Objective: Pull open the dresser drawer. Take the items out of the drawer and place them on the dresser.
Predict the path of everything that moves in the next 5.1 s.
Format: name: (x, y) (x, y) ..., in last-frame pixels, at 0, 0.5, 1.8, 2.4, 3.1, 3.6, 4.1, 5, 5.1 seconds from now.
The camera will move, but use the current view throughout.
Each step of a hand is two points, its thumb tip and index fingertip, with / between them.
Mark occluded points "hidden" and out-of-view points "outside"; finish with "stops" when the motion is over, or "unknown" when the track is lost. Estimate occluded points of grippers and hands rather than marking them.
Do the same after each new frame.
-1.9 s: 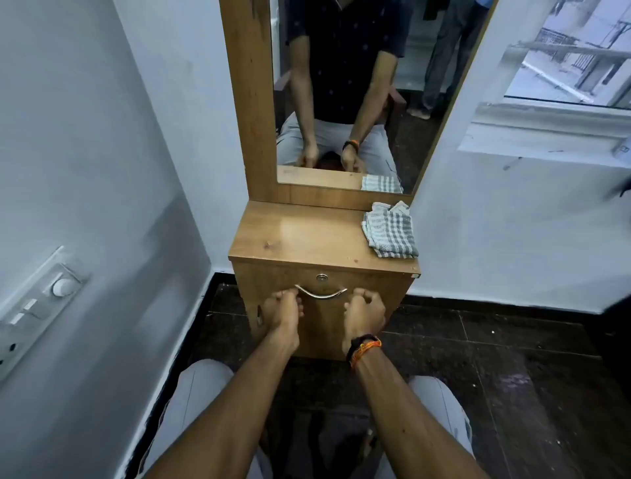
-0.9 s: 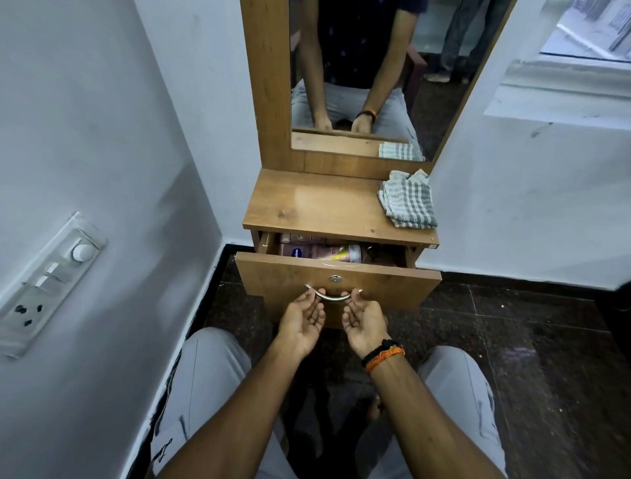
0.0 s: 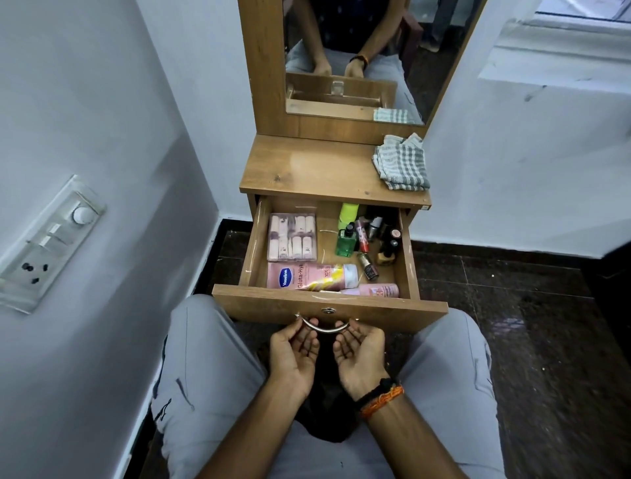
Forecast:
clear box of pink tubes: (292, 237) (292, 237) (289, 230) (298, 225) (290, 165) (277, 142) (272, 143) stops
left hand: (305, 320)/(311, 320) (327, 323)/(325, 330) (290, 235)/(300, 238) (277, 238)/(279, 231) (267, 187)/(267, 175) (259, 147)/(258, 152) (250, 150)/(250, 146) (275, 173)/(274, 163) (288, 198)/(291, 194)
right hand: (354, 323)/(345, 321) (346, 330)/(342, 332) (291, 242)/(294, 250) (322, 230)/(320, 226) (319, 183)/(317, 180) (302, 155)/(303, 162) (292, 157)/(290, 158) (297, 191)/(295, 196) (306, 227)/(302, 228)

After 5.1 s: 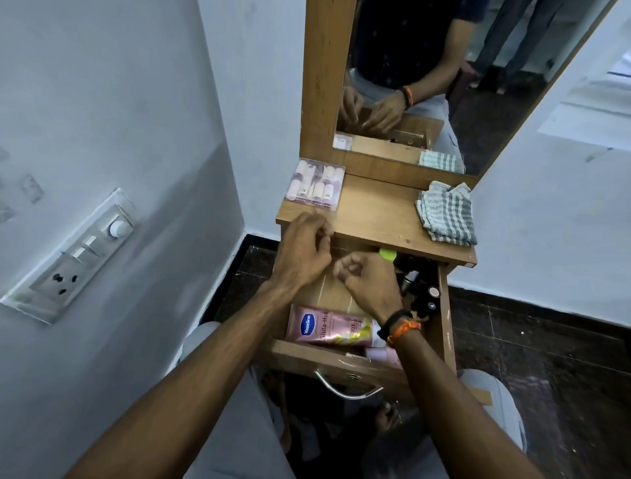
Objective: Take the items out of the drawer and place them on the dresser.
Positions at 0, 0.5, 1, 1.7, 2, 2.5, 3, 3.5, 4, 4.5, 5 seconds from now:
pink Vaseline tube: (335, 328) (333, 331) (343, 273) (307, 167) (298, 167) stops
small pink bottle with white cap: (386, 356) (386, 356) (386, 356) (386, 356) (386, 356) (386, 356) (386, 356) (386, 356) (386, 356) (379, 349) (367, 278)
left hand: (325, 238)/(328, 234) (316, 286)/(322, 284) (298, 242)/(298, 242) (284, 182)/(287, 173) (282, 190)/(282, 180) (284, 197)/(281, 190) (279, 214)/(269, 208) (351, 316)/(359, 310) (388, 353)/(393, 345) (361, 350)/(375, 337) (346, 277)/(344, 259)
right hand: (340, 271)/(335, 272) (332, 335)/(334, 316) (342, 272)/(343, 264) (302, 173)/(315, 161) (294, 194)/(309, 172) (293, 208)/(310, 181) (317, 216)/(325, 187) (378, 321)/(371, 318) (410, 330)/(410, 331) (376, 355)/(381, 340) (361, 291)/(367, 283)

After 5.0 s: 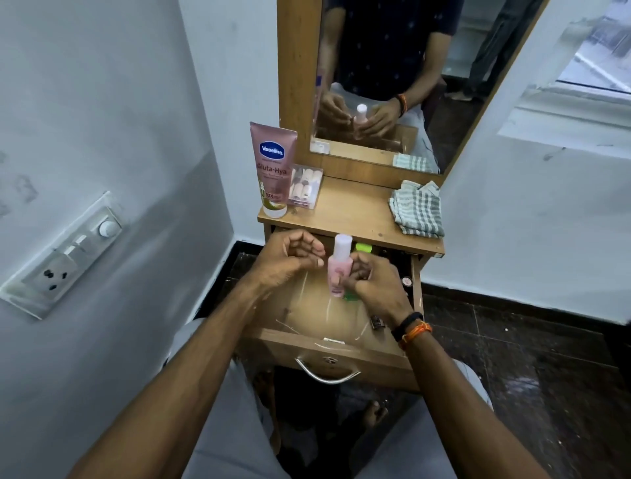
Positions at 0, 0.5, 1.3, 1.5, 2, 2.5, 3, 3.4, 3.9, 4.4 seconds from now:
small pink bottle with white cap: (339, 266) (318, 199) (304, 193) stops
green bottle with black cap: (352, 293) (352, 293) (352, 293) (352, 293) (352, 293) (355, 280) (337, 268) (326, 264) (326, 260) (329, 250)
left hand: (321, 267)/(319, 250) (286, 243)/(298, 214) (294, 244)/(293, 210) (291, 244)/(293, 214) (343, 281)/(345, 266) (361, 295)/(357, 275) (346, 280)/(339, 264) (336, 273)/(329, 256) (334, 269)/(326, 250) (338, 259)/(331, 243)
right hand: (335, 279)/(341, 272) (312, 212)/(319, 200) (299, 215)/(307, 202) (304, 218)/(315, 199) (381, 252)/(381, 244) (381, 276)/(378, 270) (356, 252)/(368, 260) (350, 248)/(365, 255) (350, 259)/(359, 250) (357, 256)/(370, 241)

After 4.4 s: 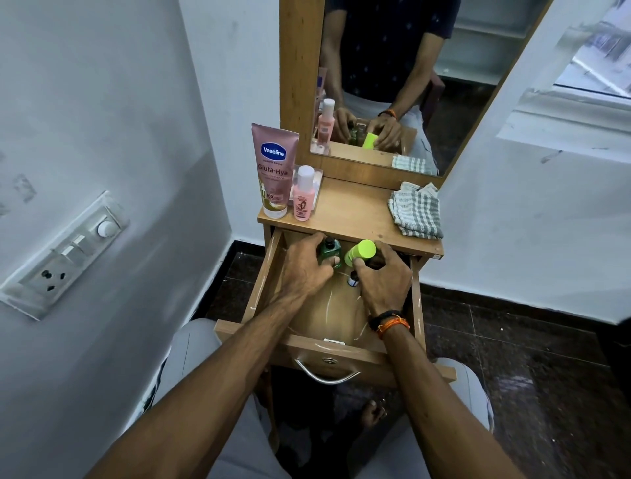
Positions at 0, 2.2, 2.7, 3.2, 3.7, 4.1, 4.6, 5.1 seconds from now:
green bottle with black cap: (329, 251) hidden hidden (349, 170) stops
neon yellow-green bottle: (360, 253) (367, 171) stops
yellow nail polish with black cap: hidden (393, 304) (393, 304) (393, 304) (393, 304) (393, 304) (395, 303) (381, 288)
right hand: (357, 257)/(370, 243) (354, 179)/(373, 173) (358, 185)/(372, 177) (357, 188)/(375, 179) (392, 216)/(394, 214) (395, 277)/(397, 273) (394, 302)/(398, 291) (389, 288)/(395, 278)

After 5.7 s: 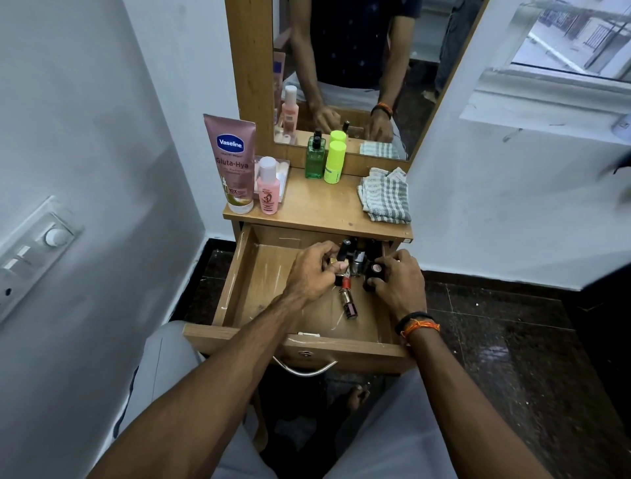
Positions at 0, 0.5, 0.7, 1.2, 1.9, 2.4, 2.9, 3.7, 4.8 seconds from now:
yellow nail polish with black cap: (338, 259) (330, 240) (328, 219) (321, 182) (315, 176) (313, 172) stops
black lipstick tube with pink end: (374, 275) (370, 275) (368, 245) (343, 186) (335, 176) (335, 173) stops
left hand: (345, 263)/(339, 259) (334, 247)/(328, 244) (334, 226)/(328, 219) (326, 185)/(321, 178) (314, 179)/(313, 171) (313, 179)/(308, 172) (311, 183)/(308, 172) (332, 219)/(330, 216) (334, 277)/(331, 258)
right hand: (370, 281)/(378, 264) (365, 275)/(373, 259) (365, 243)/(374, 228) (341, 187)/(346, 171) (330, 187)/(340, 168) (329, 185)/(340, 172) (330, 186)/(341, 173) (374, 232)/(376, 230) (339, 289)/(348, 289)

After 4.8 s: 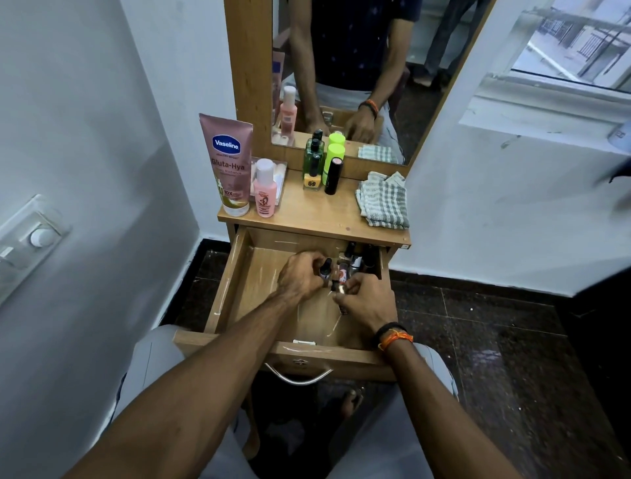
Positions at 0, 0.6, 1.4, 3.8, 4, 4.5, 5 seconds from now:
lavender nail polish with black cap: (325, 272) (321, 240) (312, 195) hidden (316, 186) stops
metallic lipstick tube: (341, 297) (358, 240) (341, 197) hidden (331, 188) stops
left hand: (331, 282)/(328, 263) (328, 249)/(324, 236) (318, 204)/(310, 188) unknown
right hand: (335, 295)/(344, 295) (355, 241)/(367, 227) (335, 203)/(346, 186) unknown

